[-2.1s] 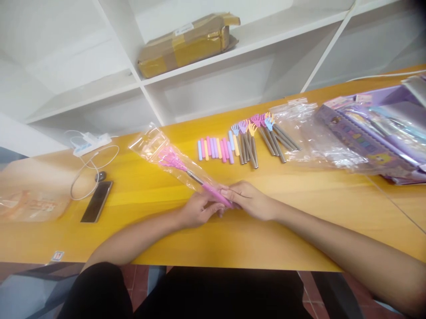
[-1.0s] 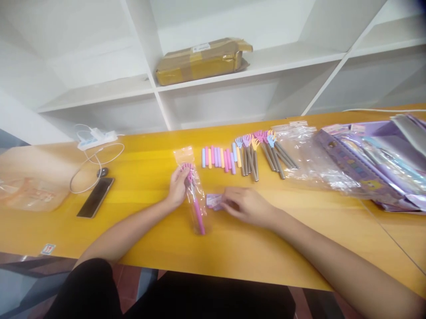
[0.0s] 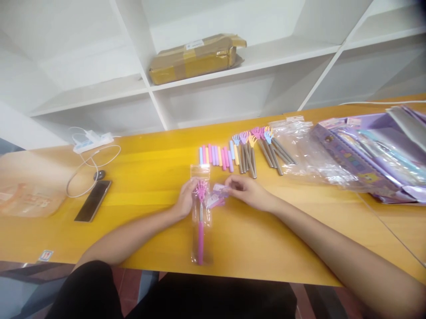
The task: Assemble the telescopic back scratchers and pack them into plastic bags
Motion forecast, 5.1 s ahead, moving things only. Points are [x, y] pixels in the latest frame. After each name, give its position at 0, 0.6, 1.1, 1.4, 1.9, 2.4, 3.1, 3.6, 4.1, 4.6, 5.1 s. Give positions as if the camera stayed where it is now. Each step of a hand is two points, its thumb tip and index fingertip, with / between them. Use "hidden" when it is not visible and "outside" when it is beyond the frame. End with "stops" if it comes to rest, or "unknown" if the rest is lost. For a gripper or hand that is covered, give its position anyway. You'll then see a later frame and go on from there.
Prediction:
pink back scratcher in clear bag: [201, 217] [212, 235] [214, 235] [213, 232] [214, 233] [216, 232] [213, 240] [214, 242] [213, 237] stops
small purple label card: [220, 189] [216, 191] [217, 197] [221, 196] [226, 196] [226, 197] [235, 174] [237, 173] [226, 179] [223, 183] [220, 187]
left hand: [197, 178]/[201, 187] [216, 205]/[220, 189] [219, 207]/[220, 188] [217, 206]/[219, 188] [218, 210]/[220, 189] [217, 209]/[221, 189] [213, 203]/[214, 184] [213, 198]/[221, 181] [206, 194]/[217, 177] stops
right hand: [222, 188]/[227, 191] [225, 197]/[224, 196] [225, 201]/[225, 201] [224, 197]/[223, 196] [225, 197]/[224, 195] [227, 194]/[222, 193] [228, 178]/[232, 176] [238, 174]/[236, 181] [233, 181]/[235, 177] [233, 184]/[226, 178] [232, 187]/[221, 181]

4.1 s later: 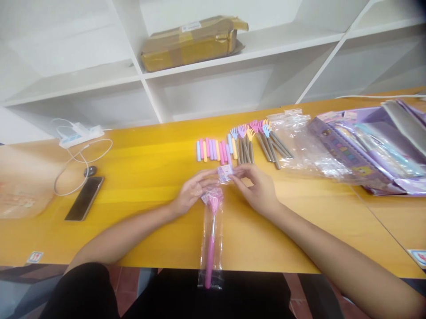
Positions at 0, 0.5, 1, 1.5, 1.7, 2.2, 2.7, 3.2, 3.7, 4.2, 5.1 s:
pink back scratcher in clear bag: [212, 234] [213, 235] [212, 235] [206, 232] [205, 232] [212, 234] [211, 237] [210, 241] [209, 243] [209, 241] [215, 239]
small purple label card: [225, 174] [221, 178] [218, 182] [214, 186] [214, 185] [224, 186] [217, 188] stops
left hand: [204, 190]/[215, 172] [202, 189]/[217, 171] [203, 190]/[218, 169] [203, 192]/[216, 166] [204, 192]/[216, 167] [214, 197]/[216, 165] [218, 193]/[221, 187] [217, 192]/[214, 189] [216, 198]/[213, 193] [213, 199]/[213, 192] [215, 194]/[214, 186]
right hand: [231, 176]/[233, 172] [232, 179]/[225, 173] [230, 182]/[219, 176] [227, 189]/[216, 180] [226, 190]/[215, 180] [230, 176]/[228, 177] [226, 191]/[218, 187] [227, 193]/[222, 190] [216, 197]/[220, 197] [218, 198]/[222, 198] [227, 195]/[227, 192]

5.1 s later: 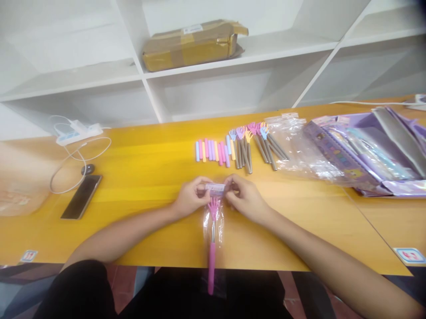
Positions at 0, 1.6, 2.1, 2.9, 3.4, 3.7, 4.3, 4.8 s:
pink back scratcher in clear bag: [213, 237] [371, 148] [369, 150] [366, 154] stops
light blue handle grip: [198, 152] [198, 152] [198, 152] [198, 152] [195, 149] [189, 155] [191, 165] [197, 184]
telescopic rod with blue claw: [269, 149] [269, 149] [269, 149] [269, 149] [268, 145] [268, 144] [262, 161] [244, 187]
left hand: [213, 194]/[213, 185] [208, 186]/[216, 190] [211, 187]/[217, 196] [183, 159]/[187, 154] [192, 160]/[196, 157] [184, 162]/[185, 160] [195, 169]/[191, 175] [193, 189]/[195, 187]
right hand: [225, 194]/[225, 192] [365, 139]/[369, 140] unknown

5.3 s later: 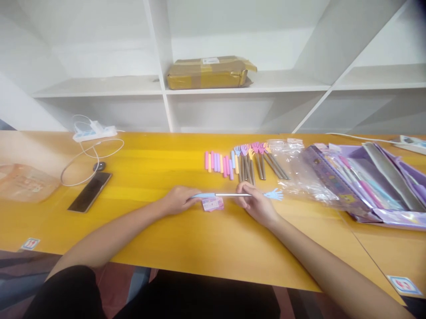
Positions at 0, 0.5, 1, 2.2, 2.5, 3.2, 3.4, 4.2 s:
light blue handle grip: [204, 196] [204, 200] [205, 201] [201, 194] [200, 195] [202, 197] [202, 199] [205, 205]
telescopic rod with blue claw: [248, 195] [247, 199] [249, 200] [243, 190] [241, 191] [237, 195] [233, 196] [224, 202]
right hand: [243, 185]/[239, 193] [241, 191]/[239, 199] [240, 193]/[238, 202] [276, 176]/[262, 178] [273, 180]/[258, 181] unknown

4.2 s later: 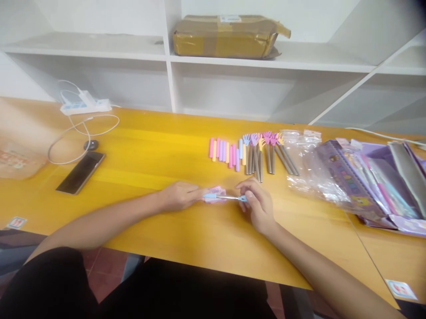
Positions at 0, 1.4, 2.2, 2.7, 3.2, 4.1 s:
light blue handle grip: [207, 196] [207, 191] [218, 130] [173, 149] [171, 146] hidden
telescopic rod with blue claw: [233, 198] [238, 193] [250, 132] [236, 155] [230, 153] [262, 112]
left hand: [201, 198]/[211, 192] [203, 194]/[208, 188] [212, 136]/[204, 139] [224, 150]/[211, 157] [209, 146]/[207, 156] [121, 97]/[119, 102]
right hand: [248, 191]/[237, 191] [284, 170]/[249, 173] [273, 140]/[259, 136] [246, 150]/[238, 151] [239, 151]/[231, 147] [375, 104]/[368, 100]

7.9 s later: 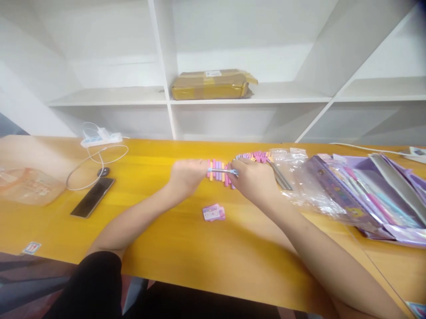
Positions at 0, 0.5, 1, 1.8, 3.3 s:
light blue handle grip: [208, 170] [208, 169] [207, 168] [205, 166] [128, 127]
telescopic rod with blue claw: [225, 171] [225, 170] [224, 170] [222, 168] [264, 130]
left hand: [192, 168]/[196, 173] [191, 168]/[196, 173] [192, 167]/[196, 172] [188, 164]/[192, 170] [130, 126]/[120, 134]
right hand: [231, 170]/[234, 173] [231, 170]/[233, 172] [230, 169]/[234, 171] [240, 167]/[238, 171] unknown

